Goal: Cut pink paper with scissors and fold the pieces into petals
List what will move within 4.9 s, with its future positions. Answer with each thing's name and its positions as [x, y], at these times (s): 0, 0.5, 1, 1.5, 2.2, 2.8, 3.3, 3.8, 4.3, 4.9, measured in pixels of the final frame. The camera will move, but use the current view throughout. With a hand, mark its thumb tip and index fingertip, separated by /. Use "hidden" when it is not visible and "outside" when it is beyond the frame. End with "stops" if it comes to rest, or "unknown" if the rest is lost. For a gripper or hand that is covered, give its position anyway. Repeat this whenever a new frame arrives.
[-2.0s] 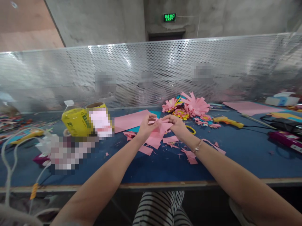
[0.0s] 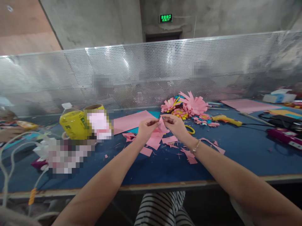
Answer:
folded pink paper piece: [162, 125] [162, 125] [161, 124] [160, 125] [162, 128] [162, 130] [161, 128] [160, 126] [165, 119] [165, 123]
right hand: [164, 123]/[161, 117] [163, 121]/[161, 121] [163, 121]/[162, 120] [163, 123]/[161, 120] [162, 122]/[162, 122] [162, 122]/[162, 122] [168, 116]/[169, 117] [164, 124]/[161, 118] [167, 120]/[165, 113] [169, 123]/[161, 119]

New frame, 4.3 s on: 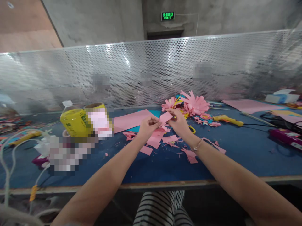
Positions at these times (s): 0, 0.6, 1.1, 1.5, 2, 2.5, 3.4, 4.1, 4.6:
folded pink paper piece: [165, 118] [165, 122] [167, 124] [166, 123] stops
right hand: [168, 119]/[165, 112] [169, 122]/[162, 118] [165, 123]/[162, 121] [165, 122]/[163, 121] [164, 124]/[163, 121] [168, 119]/[163, 119] stops

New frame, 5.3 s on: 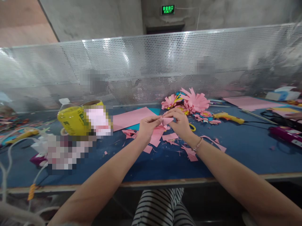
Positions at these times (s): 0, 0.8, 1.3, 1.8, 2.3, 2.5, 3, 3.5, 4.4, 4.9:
folded pink paper piece: [167, 121] [163, 119] [162, 119] [160, 121] [162, 119] [162, 118] [161, 121] [159, 124] [160, 121] [159, 121]
left hand: [163, 120]/[162, 117] [160, 117]/[159, 116] [158, 117]/[157, 116] [158, 117]/[158, 117] [161, 120]/[160, 118] [162, 121]/[160, 120] stops
right hand: [166, 119]/[163, 119] [165, 118]/[162, 115] [165, 118]/[167, 110] [163, 118]/[161, 115] [162, 120]/[162, 118] [163, 120]/[163, 116] [164, 118]/[163, 117] stops

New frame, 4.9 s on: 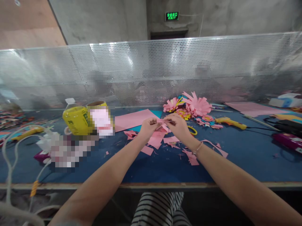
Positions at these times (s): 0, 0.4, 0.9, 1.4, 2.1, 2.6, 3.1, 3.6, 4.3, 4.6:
folded pink paper piece: [161, 124] [160, 121] [160, 122] [160, 124] [156, 121] [149, 114] [146, 114] stops
red-handled scissors: hidden hidden hidden hidden [177, 128] [176, 123] [167, 126] stops
left hand: [163, 123]/[161, 124] [157, 118]/[157, 119] [160, 121]/[157, 116] [158, 120]/[161, 120] [158, 119]/[157, 120] [151, 113]/[151, 116] stops
right hand: [167, 122]/[163, 121] [168, 121]/[164, 123] [167, 121]/[166, 120] [167, 122]/[165, 122] [178, 131]/[181, 132] [168, 124]/[172, 124] [162, 128]/[163, 127] stops

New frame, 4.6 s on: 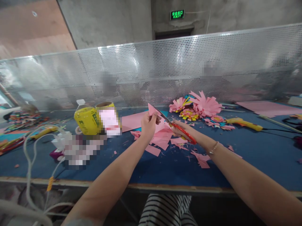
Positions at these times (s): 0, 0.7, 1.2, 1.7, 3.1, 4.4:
folded pink paper piece: [154, 112] [153, 113] [154, 113] [155, 113] [159, 115] [162, 117]
left hand: [156, 112]/[158, 116] [152, 110]/[156, 116] [153, 111]/[157, 117] [155, 112]/[158, 118] [160, 115]/[162, 121] [164, 117]/[165, 122]

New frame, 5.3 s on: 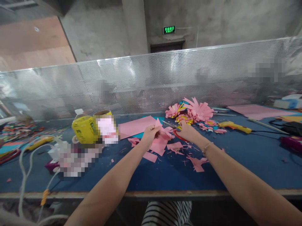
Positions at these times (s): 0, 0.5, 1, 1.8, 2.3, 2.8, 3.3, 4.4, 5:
folded pink paper piece: [159, 127] [164, 133] [164, 130] [162, 131] [161, 131] [161, 131] [162, 129] [165, 130] [162, 127]
red-handled scissors: [175, 129] hidden hidden hidden hidden hidden hidden [175, 137] hidden
left hand: [161, 127]/[161, 132] [164, 137]/[161, 141] [165, 129]/[162, 134] [162, 127]/[162, 131] [161, 127]/[161, 131] [161, 127]/[161, 131] [161, 126]/[159, 133] [164, 130]/[163, 132] [162, 128]/[161, 128]
right hand: [175, 131]/[178, 127] [167, 132]/[165, 132] [168, 129]/[164, 126] [169, 128]/[165, 127] [168, 131]/[164, 132] [167, 132]/[162, 132] [167, 129]/[166, 127] [171, 125]/[170, 128] [167, 132]/[163, 130]

